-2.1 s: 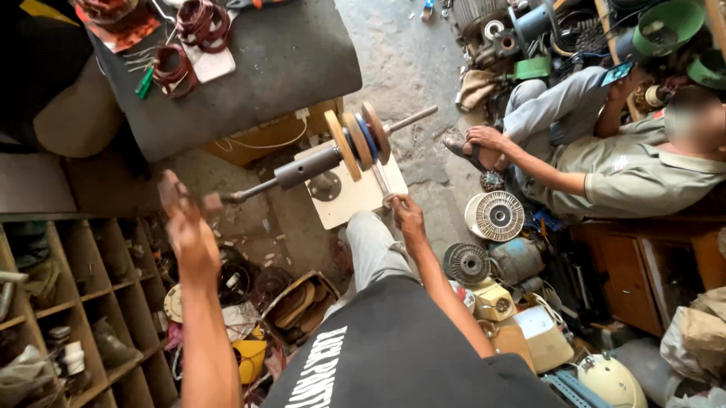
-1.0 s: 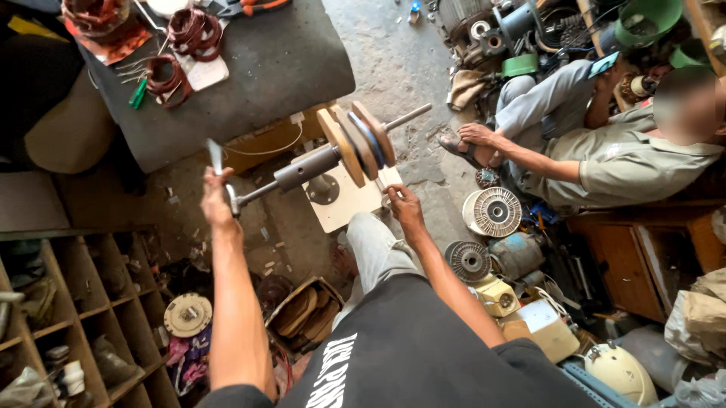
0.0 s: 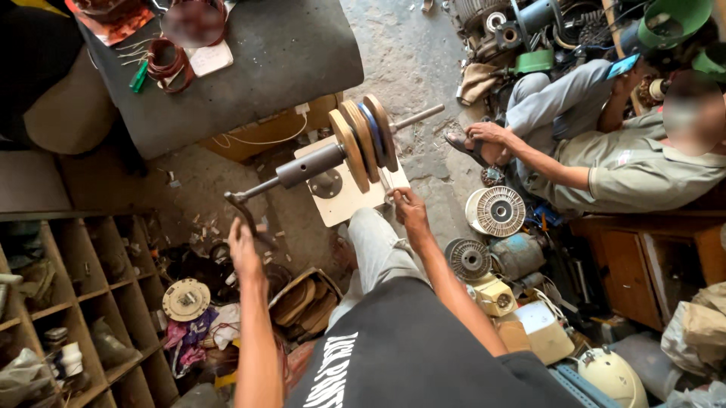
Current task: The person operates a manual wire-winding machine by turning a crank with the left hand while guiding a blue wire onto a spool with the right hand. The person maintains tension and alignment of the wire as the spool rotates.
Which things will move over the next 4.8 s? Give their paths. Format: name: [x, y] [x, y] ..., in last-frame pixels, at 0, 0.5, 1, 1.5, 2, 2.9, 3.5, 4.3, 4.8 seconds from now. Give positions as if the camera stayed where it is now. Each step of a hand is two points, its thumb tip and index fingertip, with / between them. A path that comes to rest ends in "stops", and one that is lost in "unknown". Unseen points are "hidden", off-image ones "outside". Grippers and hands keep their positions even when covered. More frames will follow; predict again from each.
metal crank handle: [246, 216] [210, 167] [237, 246] [239, 196] [209, 212] [242, 215] [236, 201] [239, 202] [209, 195]
left hand: [243, 224]/[239, 216] [201, 173]/[197, 157] [218, 253]/[212, 229] [236, 185]/[232, 176] [219, 205]/[197, 185] [231, 233]/[239, 223] [229, 191]/[254, 195] [236, 195]/[245, 191] [192, 197]/[186, 180]

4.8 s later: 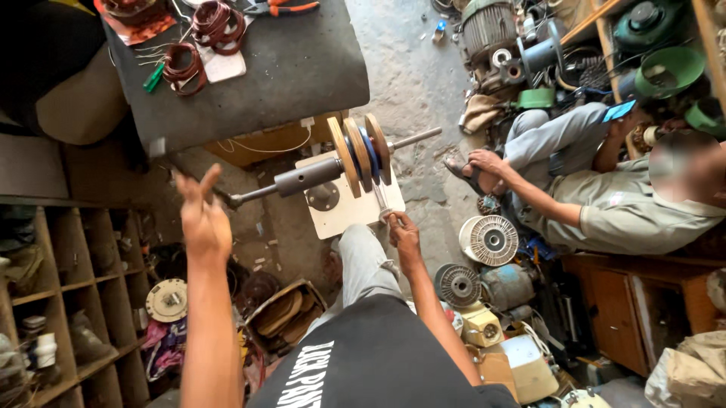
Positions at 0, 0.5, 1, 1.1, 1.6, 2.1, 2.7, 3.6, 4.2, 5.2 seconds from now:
metal crank handle: [204, 188] [243, 223] [216, 162] [231, 175] [194, 204] [239, 210] [233, 198] [237, 209] [234, 196] [236, 217]
left hand: [187, 189]/[183, 171] [234, 228]/[239, 210] [197, 150]/[194, 133] [216, 162]/[220, 151] [188, 203]/[175, 177] [233, 211]/[230, 200] [222, 181]/[229, 177] [229, 209]/[235, 200] [215, 184]/[223, 174] [227, 225]/[230, 207]

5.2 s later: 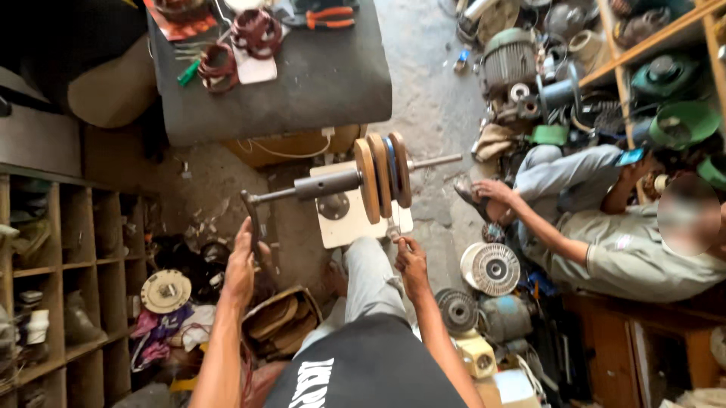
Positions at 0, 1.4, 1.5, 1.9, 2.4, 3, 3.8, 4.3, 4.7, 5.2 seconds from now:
metal crank handle: [254, 227] [253, 219] [258, 224] [225, 196] [254, 235] [253, 225] [286, 257] stops
wooden and blue disc spool: [382, 176] [383, 180] [383, 170] [378, 178] [380, 180] [378, 183] [384, 193] [394, 190] [391, 201] [384, 250]
left hand: [244, 234]/[248, 217] [246, 200]/[257, 197] [245, 225]/[251, 215] [216, 192]/[217, 172] [248, 234]/[243, 217] [244, 211]/[262, 213] [388, 233]/[394, 205] [394, 207]/[401, 183] [380, 218]/[397, 210] [365, 260]/[382, 247]
right hand: [401, 242]/[394, 243] [402, 251]/[400, 257] [403, 254]/[399, 256] [404, 251]/[397, 253] [403, 249]/[396, 251] [402, 246]/[394, 245] [405, 263]/[401, 242] [405, 266]/[403, 247] [394, 290]/[386, 265] [416, 324]/[403, 292]

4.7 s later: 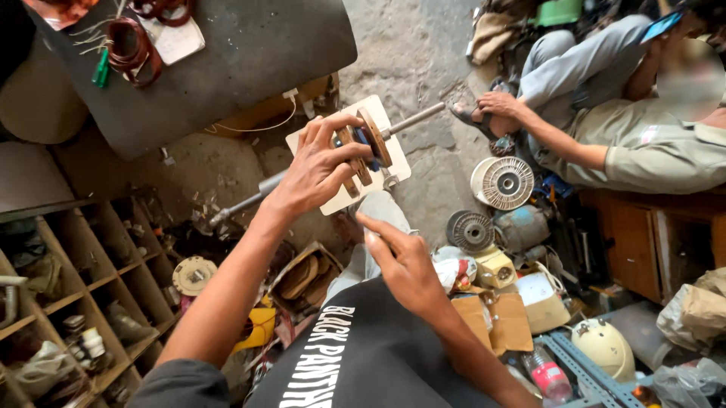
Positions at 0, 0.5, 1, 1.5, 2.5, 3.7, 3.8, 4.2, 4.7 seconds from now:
metal crank handle: [219, 218] [219, 218] [219, 218] [228, 203] [205, 161] [231, 172] [234, 184] [229, 218] [226, 150]
wooden and blue disc spool: [358, 147] [355, 199] [354, 159] [355, 143] [362, 140] [361, 140] [361, 137] [354, 133] [359, 130]
left hand: [349, 167]/[366, 157] [336, 211]/[353, 195] [337, 151]/[345, 129] [237, 185]/[254, 197] [197, 149]/[189, 135] [220, 167]/[237, 163] [230, 176]/[244, 173] [207, 215]/[211, 208] [205, 146]/[219, 134]
right hand: [370, 237]/[360, 214] [398, 269]/[381, 238] [384, 210]/[373, 188] [374, 181]/[366, 163] [387, 196]/[384, 193] [382, 190]/[377, 195] [383, 191]/[377, 196] [381, 192]/[375, 194] [383, 186]/[376, 190]

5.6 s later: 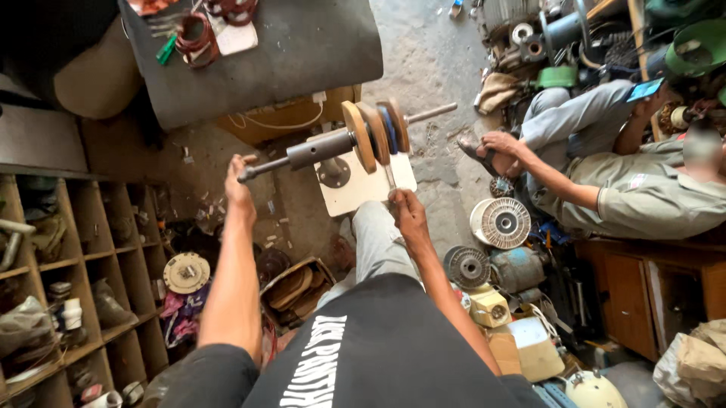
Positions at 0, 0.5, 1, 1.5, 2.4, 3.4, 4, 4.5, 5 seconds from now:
metal crank handle: [245, 172] [235, 223] [249, 171] [237, 214] [220, 195] [214, 153] [244, 209] [246, 167] [243, 212]
left hand: [235, 160]/[249, 155] [227, 205]/[225, 183] [234, 159]/[247, 155] [226, 204]/[226, 180] [209, 202]/[207, 171] [206, 160]/[198, 140] [235, 190]/[239, 176] [230, 156]/[249, 157] [229, 203]/[232, 182]

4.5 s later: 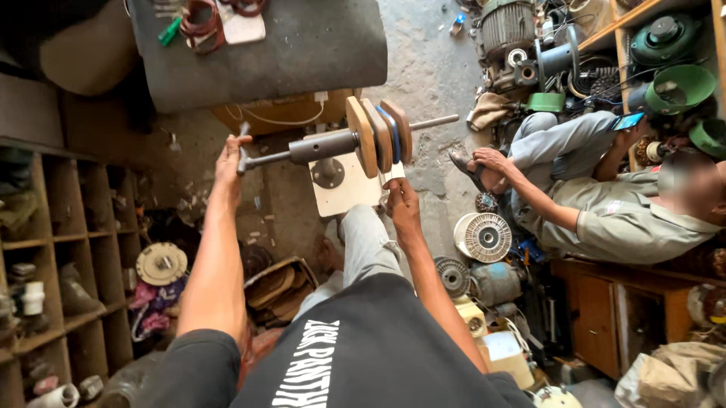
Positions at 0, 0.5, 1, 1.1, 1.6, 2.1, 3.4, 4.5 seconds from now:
metal crank handle: [243, 152] [238, 196] [240, 163] [241, 161] [213, 122] [248, 183] [248, 180] [242, 165]
left hand: [228, 139]/[247, 141] [225, 186]/[228, 165] [228, 147]/[248, 151] [236, 160]/[252, 163] [199, 127]/[192, 103] [243, 183]/[247, 174] [239, 182]/[261, 192] [233, 147]/[253, 153]
right hand: [394, 184]/[385, 191] [392, 188]/[384, 196] [390, 191]/[383, 200] [389, 192]/[383, 200] [389, 192]/[382, 200] [390, 192]/[382, 199] [392, 201]/[385, 208] [389, 190]/[382, 197]

